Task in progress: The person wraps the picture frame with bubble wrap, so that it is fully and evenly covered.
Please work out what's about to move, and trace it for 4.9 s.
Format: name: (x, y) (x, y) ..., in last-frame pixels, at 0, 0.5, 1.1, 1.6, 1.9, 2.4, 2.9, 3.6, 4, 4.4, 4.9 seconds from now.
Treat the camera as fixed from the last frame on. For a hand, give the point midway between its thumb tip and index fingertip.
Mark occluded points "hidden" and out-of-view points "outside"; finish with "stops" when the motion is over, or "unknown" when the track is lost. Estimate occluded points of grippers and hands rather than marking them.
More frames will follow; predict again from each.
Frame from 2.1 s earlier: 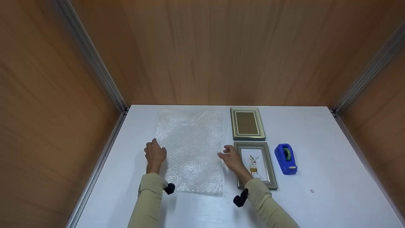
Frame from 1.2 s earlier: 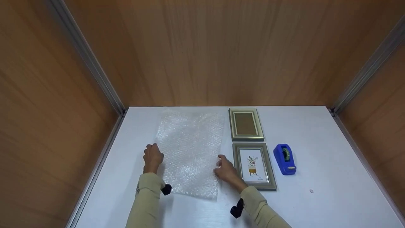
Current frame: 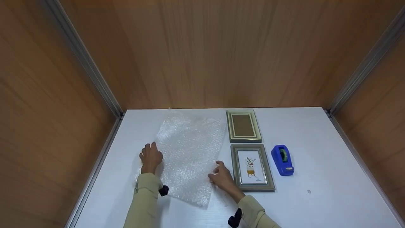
gray picture frame with plant print: (252, 167) (252, 167) (252, 167) (252, 167) (252, 167) (252, 167) (252, 167) (251, 167) (250, 166) (247, 162) (239, 157)
left hand: (153, 148) (163, 141) (189, 140) (209, 149) (222, 158) (229, 170) (232, 171) (232, 171) (231, 170) (227, 166) (220, 162)
right hand: (210, 168) (222, 159) (242, 155) (257, 158) (263, 161) (265, 166) (267, 173) (268, 175) (267, 174) (264, 170) (256, 164)

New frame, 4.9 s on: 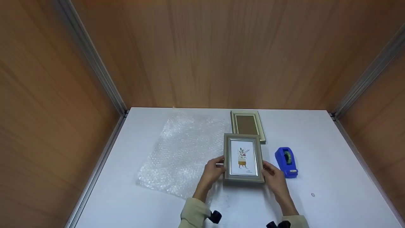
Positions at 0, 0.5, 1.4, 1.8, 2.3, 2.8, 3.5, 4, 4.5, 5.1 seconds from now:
gray picture frame with plant print: (243, 158) (233, 153) (212, 148) (203, 146) (194, 147) (190, 147) stops
left hand: (224, 162) (214, 158) (192, 155) (183, 155) (175, 155) (172, 154) (171, 153) (169, 156) stops
right hand: (259, 165) (249, 160) (228, 153) (218, 152) (209, 153) (205, 153) (203, 152) (202, 152) (207, 149) (223, 142)

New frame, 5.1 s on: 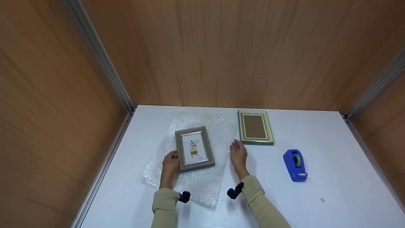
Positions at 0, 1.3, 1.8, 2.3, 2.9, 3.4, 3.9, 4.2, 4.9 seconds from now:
left hand: (175, 156) (175, 156) (174, 156) (174, 157) (156, 158) (143, 163) (153, 161) (162, 162) (183, 156)
right hand: (230, 143) (210, 139) (202, 145) (198, 149) stops

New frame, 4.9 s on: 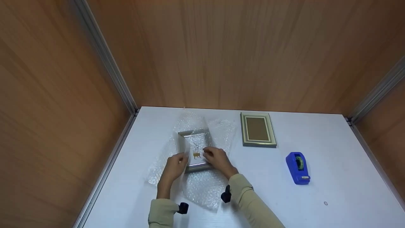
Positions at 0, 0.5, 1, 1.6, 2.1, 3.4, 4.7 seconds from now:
left hand: (186, 157) (195, 161) (198, 162) stops
right hand: (200, 152) (201, 152) (202, 152) (202, 152) (202, 152) (208, 169) (212, 188)

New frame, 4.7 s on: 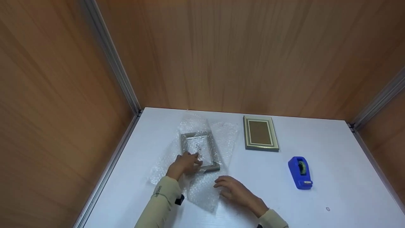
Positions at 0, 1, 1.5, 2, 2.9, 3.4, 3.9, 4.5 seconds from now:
clear bubble wrap sheet: (200, 158) (199, 155) (198, 152) stops
left hand: (198, 166) (197, 165) (194, 155) (190, 146) (192, 146) (190, 142) (178, 131) (176, 128)
right hand: (214, 191) (207, 170) (204, 156) (202, 151) (202, 154) stops

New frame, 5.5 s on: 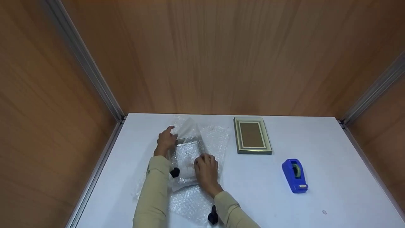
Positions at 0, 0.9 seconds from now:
left hand: (173, 130) (183, 125)

